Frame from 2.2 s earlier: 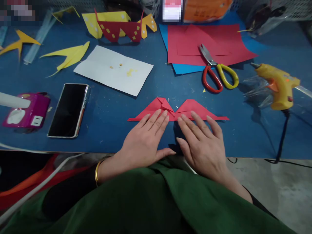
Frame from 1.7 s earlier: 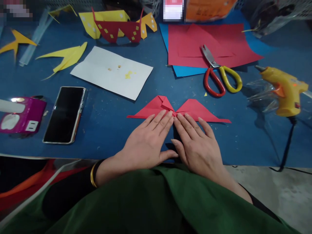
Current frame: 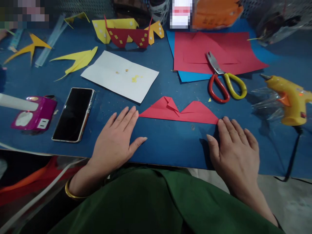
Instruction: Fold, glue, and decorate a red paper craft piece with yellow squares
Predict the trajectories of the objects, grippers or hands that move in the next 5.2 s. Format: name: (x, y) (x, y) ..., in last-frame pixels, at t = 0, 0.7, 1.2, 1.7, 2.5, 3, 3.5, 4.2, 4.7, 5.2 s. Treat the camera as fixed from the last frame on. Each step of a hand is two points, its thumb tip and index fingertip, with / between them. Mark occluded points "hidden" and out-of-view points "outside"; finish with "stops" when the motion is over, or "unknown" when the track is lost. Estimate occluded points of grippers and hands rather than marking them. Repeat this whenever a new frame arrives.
left hand: (148, 138)/(140, 112) (179, 151)/(172, 119) (179, 150)/(173, 118) (178, 148)/(173, 118) (167, 147)/(160, 114) (166, 147)/(160, 114) (166, 146)/(161, 114) (165, 145)/(159, 115) (158, 141)/(150, 114) (164, 132)/(165, 109)
right hand: (208, 137)/(218, 119) (169, 149)/(176, 122) (206, 141)/(223, 121) (169, 147)/(178, 121) (199, 128)/(197, 130) (197, 126)/(197, 132) (198, 124)/(198, 131) (172, 141)/(182, 119) (209, 134)/(222, 120) (201, 127)/(196, 117)

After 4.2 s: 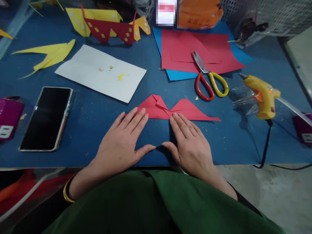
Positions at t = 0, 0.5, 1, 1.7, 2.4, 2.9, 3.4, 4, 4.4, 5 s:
folded red paper craft piece: (169, 114) (169, 115) (167, 115) (168, 114) (168, 114) (167, 113) (168, 113) (168, 114) (169, 122) (168, 121)
yellow hot glue gun: (264, 93) (264, 93) (264, 93) (264, 93) (264, 93) (261, 94) (278, 92) (283, 120) (209, 129) (191, 131)
left hand: (155, 146)/(148, 115) (148, 142)/(138, 114) (153, 133)/(153, 109) (158, 122)/(154, 114) (146, 108)/(152, 101) (158, 99)/(155, 97) (150, 100)/(156, 100) (149, 103)/(154, 100) (146, 110)/(157, 108) (155, 110)/(159, 112)
right hand: (162, 142)/(171, 119) (197, 132)/(208, 118) (189, 125)/(185, 116) (182, 120)/(176, 118) (194, 123)/(192, 120) (257, 106)/(256, 112) (267, 107)/(267, 105) (255, 138)/(245, 128) (192, 147)/(196, 159) (180, 144)/(181, 131)

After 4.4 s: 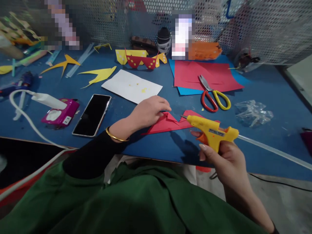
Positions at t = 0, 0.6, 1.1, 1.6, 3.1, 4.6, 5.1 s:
yellow hot glue gun: (213, 131) (196, 133) (192, 133) (195, 134) (191, 133) (189, 131) (188, 132)
left hand: (162, 113)/(170, 113) (169, 115)/(171, 117) stops
right hand: (198, 144)/(203, 157) (188, 143)/(189, 134) (187, 143)/(190, 132) (188, 144)/(191, 132) (186, 143)/(190, 130) (185, 141)/(190, 128) (185, 141)/(189, 128)

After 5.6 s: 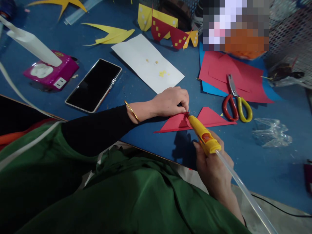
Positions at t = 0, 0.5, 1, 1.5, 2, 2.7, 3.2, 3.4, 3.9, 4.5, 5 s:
yellow hot glue gun: (205, 136) (204, 136) (204, 135) (209, 139) (216, 142) (251, 148) (306, 130) (300, 130) (287, 129) (290, 130) (290, 130)
left hand: (184, 109)/(185, 114) (184, 109)/(185, 114) (184, 109)/(186, 114) (184, 109)/(185, 114) (177, 108)/(186, 115) (173, 107)/(183, 117) (175, 107)/(182, 117) (176, 108)/(183, 117) (174, 108)/(182, 117) stops
right hand: (195, 143)/(202, 131) (195, 144)/(202, 130) (194, 143)/(201, 130) (198, 145)/(204, 134) (203, 149)/(202, 142) (229, 154)/(224, 155) (281, 131)/(283, 133) unknown

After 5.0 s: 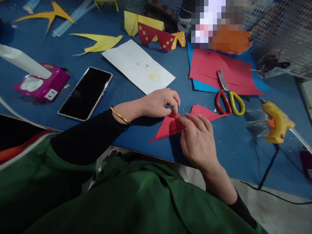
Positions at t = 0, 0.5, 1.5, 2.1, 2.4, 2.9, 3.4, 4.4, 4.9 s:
right hand: (184, 132)/(176, 118) (183, 132)/(176, 117) (193, 127)/(193, 121) (169, 140)/(175, 119) (177, 139)/(181, 117) (177, 137)/(179, 117) (165, 141)/(171, 117) (170, 140)/(174, 118) (166, 140)/(174, 117)

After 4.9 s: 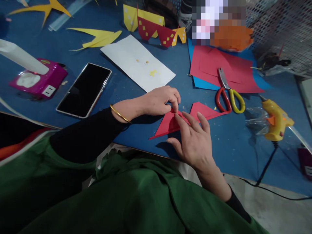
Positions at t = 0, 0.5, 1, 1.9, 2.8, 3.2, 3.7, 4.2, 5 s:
folded red paper craft piece: (187, 120) (187, 120) (188, 121) (186, 118) (179, 122) stops
left hand: (165, 107)/(175, 114) (165, 106)/(175, 114) (169, 103)/(178, 108) (166, 123)/(167, 124) (161, 122)/(163, 122) (171, 125)/(170, 127) (172, 122)/(169, 125) (172, 120)/(166, 123) (173, 121)/(171, 122)
right hand: (166, 137)/(174, 114) (168, 139)/(174, 115) (195, 132)/(197, 117) (208, 120)/(202, 120) (196, 130)/(188, 130) (193, 132)/(188, 131) (184, 125)/(183, 129) (185, 124)/(183, 128) (185, 125)/(185, 128)

